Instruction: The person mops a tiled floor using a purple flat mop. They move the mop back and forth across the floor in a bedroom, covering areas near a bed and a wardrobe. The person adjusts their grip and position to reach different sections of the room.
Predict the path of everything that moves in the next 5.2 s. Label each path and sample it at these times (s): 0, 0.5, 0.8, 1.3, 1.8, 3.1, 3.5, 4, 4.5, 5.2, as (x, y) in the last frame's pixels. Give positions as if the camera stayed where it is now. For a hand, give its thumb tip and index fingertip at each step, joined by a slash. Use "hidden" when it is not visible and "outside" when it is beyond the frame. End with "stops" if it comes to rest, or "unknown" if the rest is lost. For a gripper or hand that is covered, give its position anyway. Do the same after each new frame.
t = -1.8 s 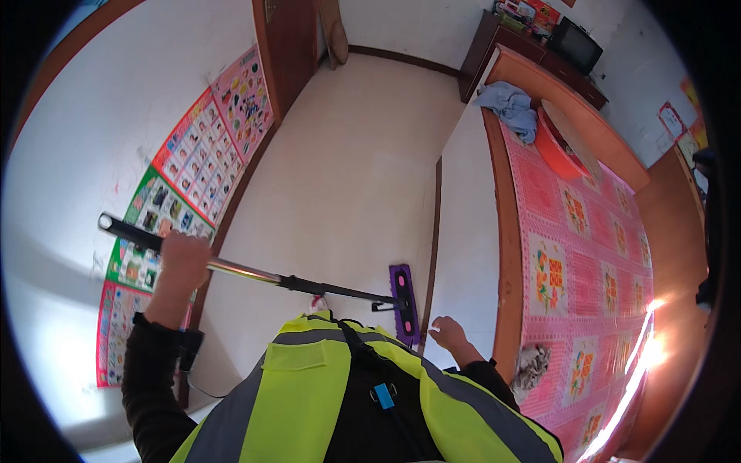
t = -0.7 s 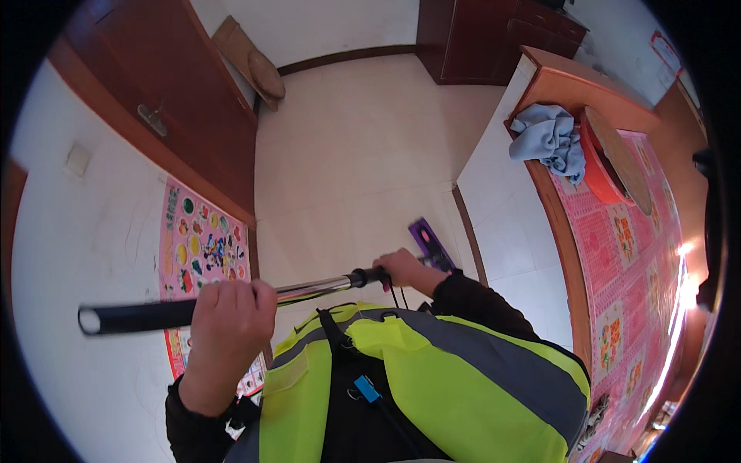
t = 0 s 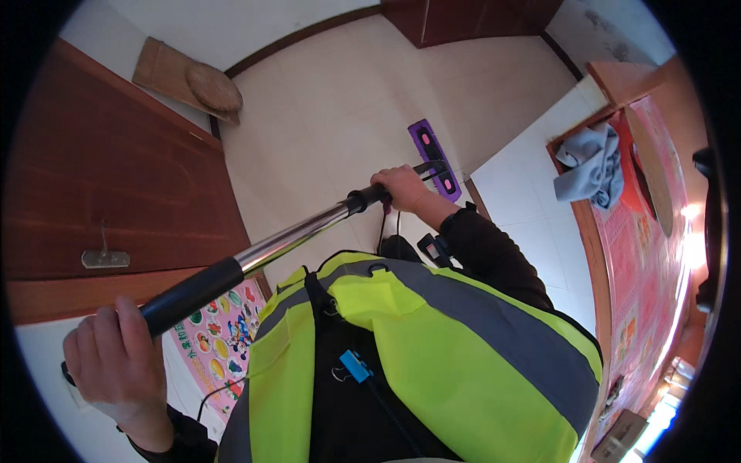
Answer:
purple flat mop: (370, 196) (400, 58) (395, 36) (393, 2) outside (519, 3) (553, 14) (548, 25) (503, 7) (523, 2)
left hand: (131, 313)/(117, 302) (233, 12)/outside outside outside outside outside outside outside outside outside
right hand: (386, 200)/(376, 187) (412, 108)/(411, 91) (434, 101)/(435, 99) (402, 42)/(395, 48) (430, 25)/(428, 29) (514, 22)/(514, 24) (543, 27)/(544, 30) (529, 40)/(532, 44) (482, 10)/(480, 21) (505, 14)/(504, 13)

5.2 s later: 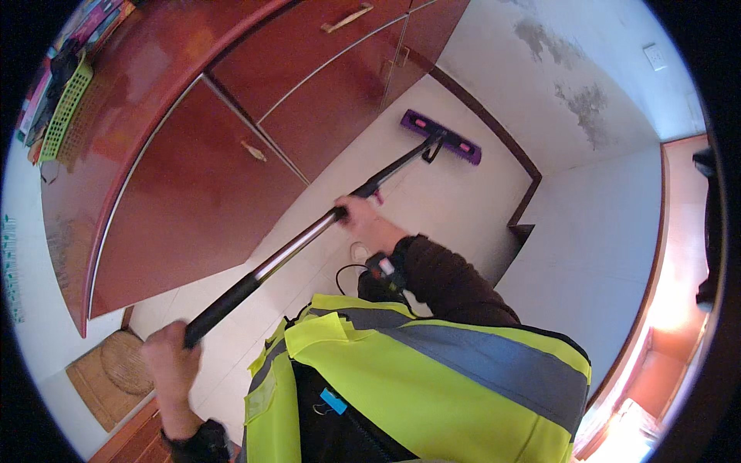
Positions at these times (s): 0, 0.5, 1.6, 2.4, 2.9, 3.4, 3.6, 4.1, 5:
purple flat mop: (362, 192) (405, 132) (417, 139) (582, 64) (576, 92) (568, 73) (574, 74) (610, 115) (555, 101)
left hand: (194, 341)/(183, 332) (304, 239)/(304, 208) (136, 397)/(132, 312) (568, 63)/(568, 56) (568, 66)/(566, 61) outside outside (592, 88)/(592, 87) outside
right hand: (332, 211)/(331, 203) (372, 150)/(374, 159) (373, 164)/(368, 176) (557, 71)/(562, 77) (545, 95)/(549, 106) (541, 70)/(537, 80) (552, 75)/(550, 77) (586, 114)/(589, 125) (526, 110)/(536, 130)

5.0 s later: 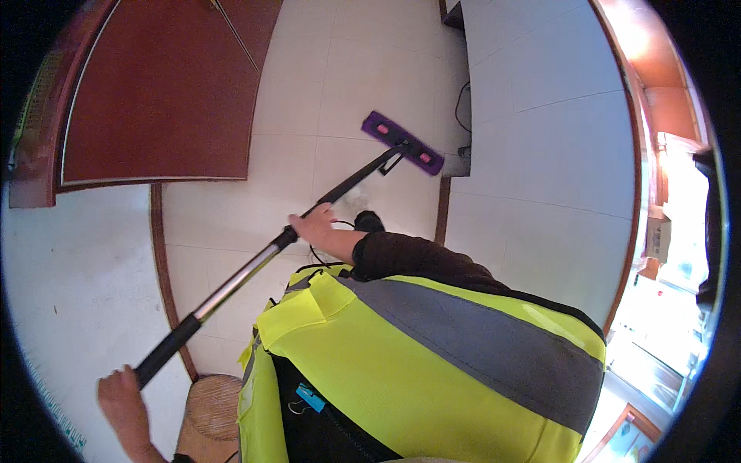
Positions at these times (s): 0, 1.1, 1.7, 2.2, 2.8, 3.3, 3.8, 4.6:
purple flat mop: (299, 226) (316, 100) (229, 273) (232, 118) (251, 72) (238, 53) outside outside
left hand: (126, 378)/(124, 375) (215, 283)/(212, 262) (160, 461)/(152, 453) (155, 320)/(153, 313) (208, 215)/(204, 208) (126, 221)/(125, 214) unknown
right hand: (293, 217)/(329, 204) (308, 125)/(320, 130) (217, 283)/(227, 286) (232, 133)/(236, 139) (248, 109)/(263, 115) (220, 114)/(246, 97) outside outside

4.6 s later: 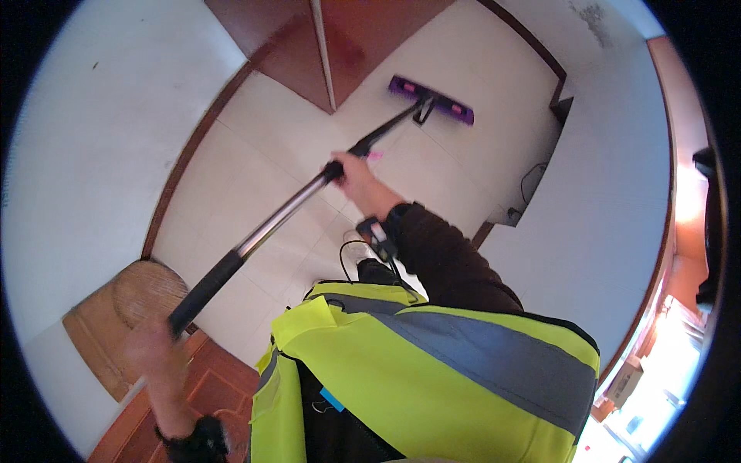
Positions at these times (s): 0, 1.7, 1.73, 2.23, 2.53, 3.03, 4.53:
purple flat mop: (351, 159) (395, 285) (403, 282) (374, 316) (307, 365) (226, 392) (178, 355)
left hand: (165, 332)/(165, 333) (252, 391)/(253, 392) (272, 381)/(273, 383) (249, 420)/(250, 419) (208, 445)/(209, 444) outside outside/(142, 462)
right hand: (334, 154)/(334, 158) (369, 253)/(369, 256) (382, 250)/(382, 252) (358, 281)/(365, 282) (302, 329)/(302, 333) (215, 378)/(221, 374) (176, 363)/(187, 372)

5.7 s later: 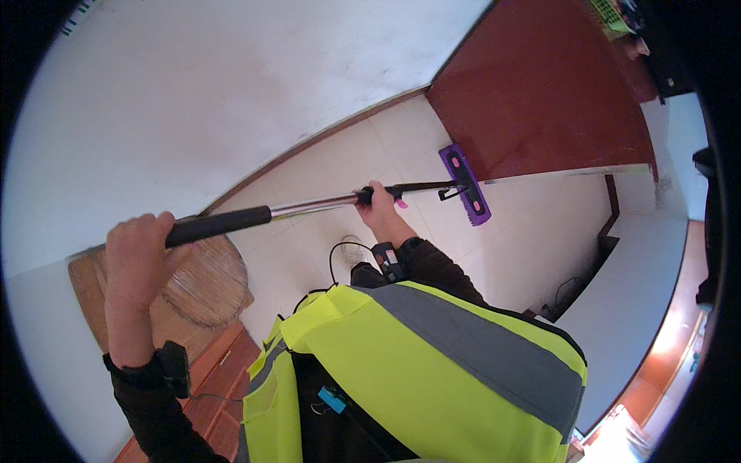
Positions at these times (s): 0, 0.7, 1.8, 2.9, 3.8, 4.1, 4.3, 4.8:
purple flat mop: (380, 193) (432, 253) (490, 271) (503, 355) (444, 365) (426, 372) (426, 372) (505, 195)
left hand: (174, 250)/(160, 236) (245, 407)/(219, 399) unknown
right hand: (370, 180)/(367, 185) (396, 206)/(391, 210) (433, 262)/(428, 275) (450, 339)/(448, 340) (395, 331)/(397, 333) (387, 363)/(389, 357) (387, 367)/(391, 367) (447, 209)/(447, 215)

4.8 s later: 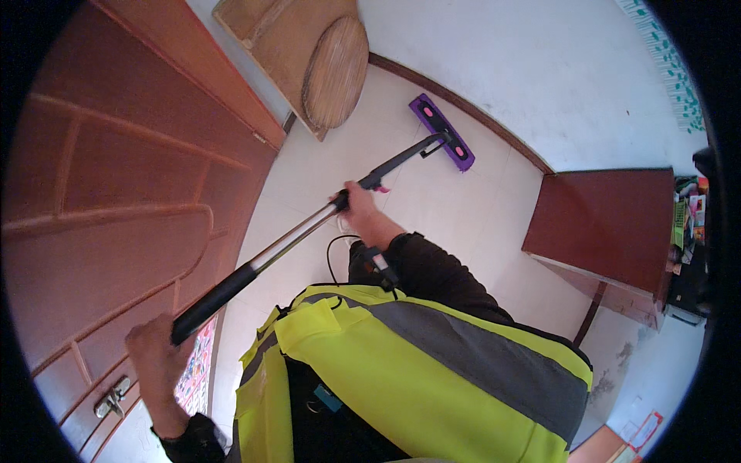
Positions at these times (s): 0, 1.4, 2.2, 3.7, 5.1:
purple flat mop: (360, 189) (272, 230) (238, 310) (215, 386) (245, 411)
left hand: (194, 336)/(174, 328) (188, 377)/(174, 374) (138, 407)/(133, 408) (124, 448)/(124, 451) (143, 454)/(140, 443)
right hand: (345, 182)/(345, 187) (275, 231)/(279, 239) (238, 294)/(241, 297) (204, 367)/(206, 370) (224, 411)/(225, 398)

